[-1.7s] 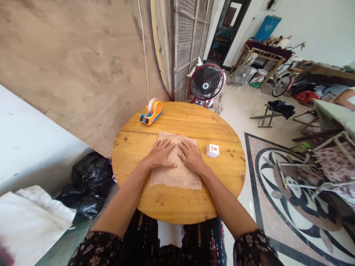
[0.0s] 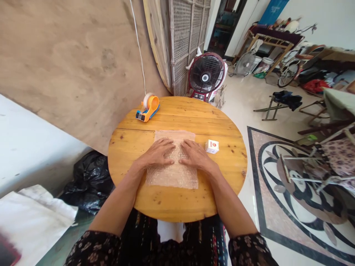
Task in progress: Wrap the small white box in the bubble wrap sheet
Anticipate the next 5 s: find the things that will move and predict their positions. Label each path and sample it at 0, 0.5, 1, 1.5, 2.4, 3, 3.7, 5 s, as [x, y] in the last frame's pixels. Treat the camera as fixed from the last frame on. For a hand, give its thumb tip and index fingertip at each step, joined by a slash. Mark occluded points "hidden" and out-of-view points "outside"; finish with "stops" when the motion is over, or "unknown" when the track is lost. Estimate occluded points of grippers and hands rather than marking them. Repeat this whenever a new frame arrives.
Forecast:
left hand: [173, 162]/[175, 147] [168, 167]/[173, 147] [170, 169]/[173, 147] [170, 165]/[172, 146] [162, 176]/[166, 170] [176, 168]/[175, 147] [175, 170]/[174, 154] [175, 171]/[174, 149]
right hand: [180, 161]/[180, 145] [188, 167]/[183, 146] [182, 157]/[178, 146] [180, 170]/[177, 147] [181, 170]/[178, 148] [184, 167]/[180, 150] [190, 183]/[182, 178] [186, 148]/[185, 138]

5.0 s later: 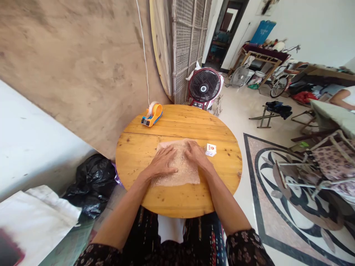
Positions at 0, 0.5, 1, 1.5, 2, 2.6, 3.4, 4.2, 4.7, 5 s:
small white box: [211, 150] [211, 150] [211, 150] [211, 150] [211, 150] [211, 150] [212, 150] [177, 156] stops
right hand: [187, 150]/[186, 141] [188, 150]/[186, 145] [185, 152]/[185, 144] [186, 153]/[187, 146] [185, 156]/[187, 146] [189, 155]/[190, 148] [209, 154]/[210, 146] [178, 161]/[173, 149] stops

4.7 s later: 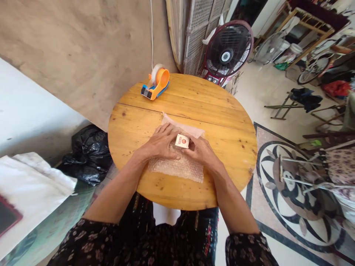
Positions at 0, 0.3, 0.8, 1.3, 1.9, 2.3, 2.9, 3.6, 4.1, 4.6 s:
left hand: [179, 159]/[182, 133] [179, 158]/[182, 133] [178, 148]/[187, 132] [179, 148]/[190, 134] [180, 149]/[191, 136] [179, 149]/[190, 137] [180, 149]/[188, 137] [180, 149]/[191, 135] [180, 150]/[189, 137] [180, 161]/[182, 141]
right hand: [185, 150]/[182, 134] [184, 150]/[181, 132] [186, 147]/[184, 131] [192, 139]/[188, 126] [192, 139]/[189, 125] [191, 139]/[189, 125] [192, 139]/[189, 125] [192, 139]/[187, 126] [195, 134]/[193, 119] [195, 136]/[190, 123]

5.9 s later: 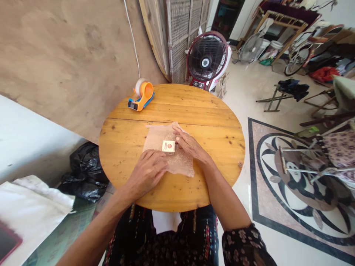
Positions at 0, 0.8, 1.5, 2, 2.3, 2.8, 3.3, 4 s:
bubble wrap sheet: [168, 151] [168, 144] [170, 141] stops
left hand: [164, 167]/[167, 166] [165, 157]/[167, 158] [169, 144]/[169, 146] [169, 142]/[169, 144] [169, 142]/[168, 144] [163, 141]/[161, 143] stops
right hand: [176, 138]/[173, 127] [176, 137]/[173, 127] [178, 136]/[174, 126] [174, 145]/[174, 128] [174, 142]/[173, 132] [173, 143]/[173, 139] stops

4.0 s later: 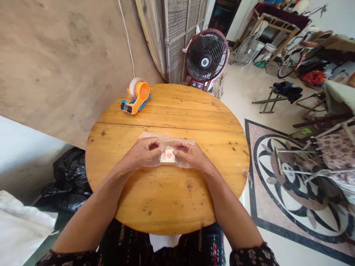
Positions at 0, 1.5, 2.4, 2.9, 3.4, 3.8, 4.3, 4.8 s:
left hand: [162, 151]/[160, 152] [163, 149]/[160, 152] [163, 152]/[160, 152] [157, 153]/[153, 157] [157, 158]/[149, 160] [158, 154]/[152, 149] [158, 154]/[154, 153] [161, 154]/[159, 154]
right hand: [174, 152]/[171, 149] [174, 152]/[169, 142] [176, 154]/[165, 151] [176, 154]/[165, 147] [177, 154]/[167, 142] [177, 153]/[167, 142] [177, 153]/[167, 142] [177, 154]/[165, 144]

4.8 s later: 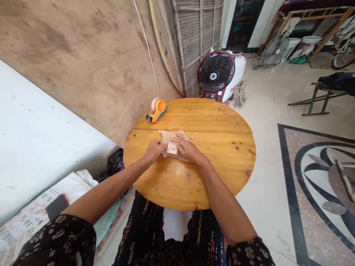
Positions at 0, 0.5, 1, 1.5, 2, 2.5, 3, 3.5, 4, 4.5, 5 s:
bubble wrap sheet: [172, 144] [173, 144] [173, 144] [172, 145] [169, 146] [171, 147] [170, 152] [171, 153] [171, 152] [169, 150] [170, 154]
left hand: [167, 147]/[165, 146] [169, 146]/[166, 145] [169, 145]/[166, 146] [167, 145]/[164, 143] [165, 153]/[166, 143] [160, 144]/[162, 151] [162, 153]/[173, 138] [163, 153]/[173, 140] [163, 153]/[172, 141] [152, 151]/[150, 149] [155, 165]/[158, 153]
right hand: [179, 147]/[170, 140] [179, 148]/[171, 140] [178, 147]/[170, 143] [177, 147]/[169, 145] [175, 145]/[169, 139] [177, 141]/[173, 142] [173, 156]/[170, 140] [175, 154]/[170, 141] [170, 154]/[171, 137] [172, 149]/[174, 134] [176, 143]/[175, 134]

